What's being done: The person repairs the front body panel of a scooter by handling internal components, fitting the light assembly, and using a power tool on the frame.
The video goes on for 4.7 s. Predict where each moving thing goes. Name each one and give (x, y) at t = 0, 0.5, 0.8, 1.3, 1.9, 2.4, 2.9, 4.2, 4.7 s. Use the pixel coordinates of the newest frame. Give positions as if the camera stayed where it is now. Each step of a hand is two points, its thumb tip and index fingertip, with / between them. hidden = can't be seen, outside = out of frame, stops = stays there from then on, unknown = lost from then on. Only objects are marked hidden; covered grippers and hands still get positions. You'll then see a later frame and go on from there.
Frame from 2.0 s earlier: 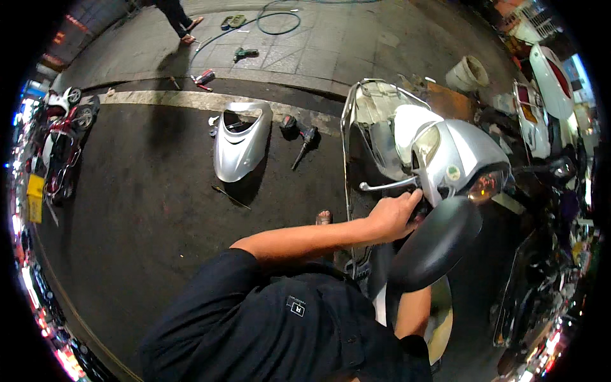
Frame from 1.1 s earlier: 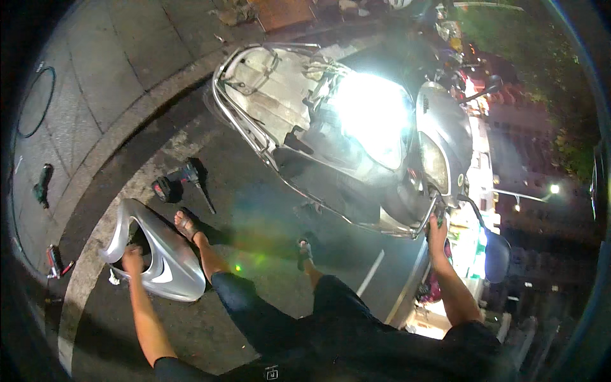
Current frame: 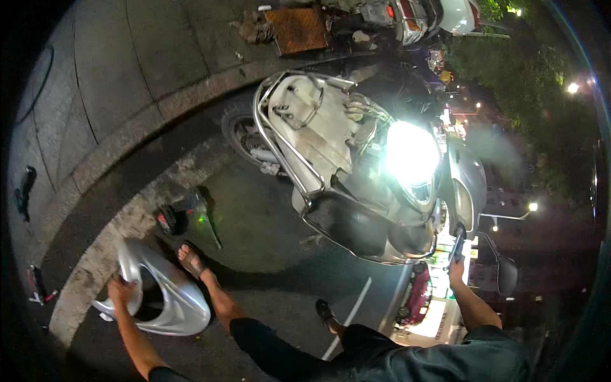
silver scooter front body panel: (162, 291) (188, 330) (188, 350) (255, 381) (289, 374) (273, 372) (237, 370) hidden hidden
left hand: (126, 292)/(113, 287) (189, 326)/(170, 323) (213, 333)/(191, 330) outside (289, 380)/outside (267, 381)/outside outside unknown
right hand: (447, 252)/(450, 252) (428, 251)/(437, 248) (434, 240)/(426, 241) (421, 150)/(415, 146) (415, 129)/(412, 127) (377, 219)/(371, 219) (351, 251)/(348, 253) (224, 30)/(223, 35) outside

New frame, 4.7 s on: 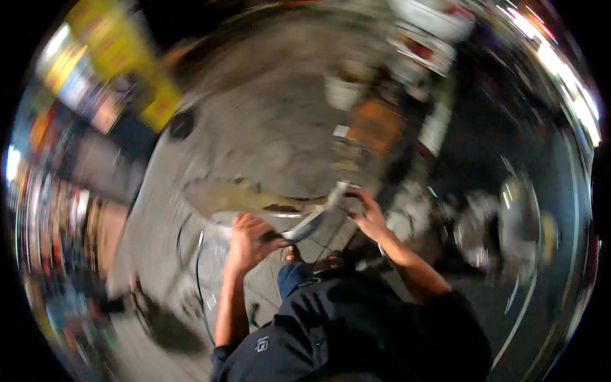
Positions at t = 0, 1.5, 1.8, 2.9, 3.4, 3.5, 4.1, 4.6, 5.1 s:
silver scooter front body panel: (272, 208) (419, 247) (422, 239) (436, 242) (439, 242) (440, 241) (455, 253) (449, 240) (458, 237)
left hand: (286, 245)/(274, 236) (428, 171)/(431, 176) (432, 170)/(434, 176) (451, 182)/(446, 188) (452, 184)/(448, 189) (453, 184)/(446, 190) (469, 194)/(465, 201) (460, 191)/(454, 197) (489, 191)/(487, 190)
right hand: (349, 211)/(349, 194) (457, 329)/(444, 322) (457, 319)/(444, 314) (459, 292)/(455, 286) (462, 291)/(460, 286) (462, 290)/(459, 284) (466, 295)/(463, 289) (466, 293)/(464, 286) (471, 298)/(468, 294)

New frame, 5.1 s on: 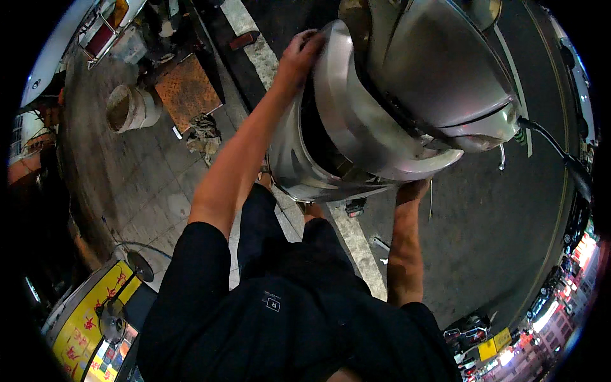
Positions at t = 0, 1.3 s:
left hand: (313, 41)/(313, 37) (326, 27)/(327, 28)
right hand: (431, 166)/(426, 154) (444, 128)/(445, 121)

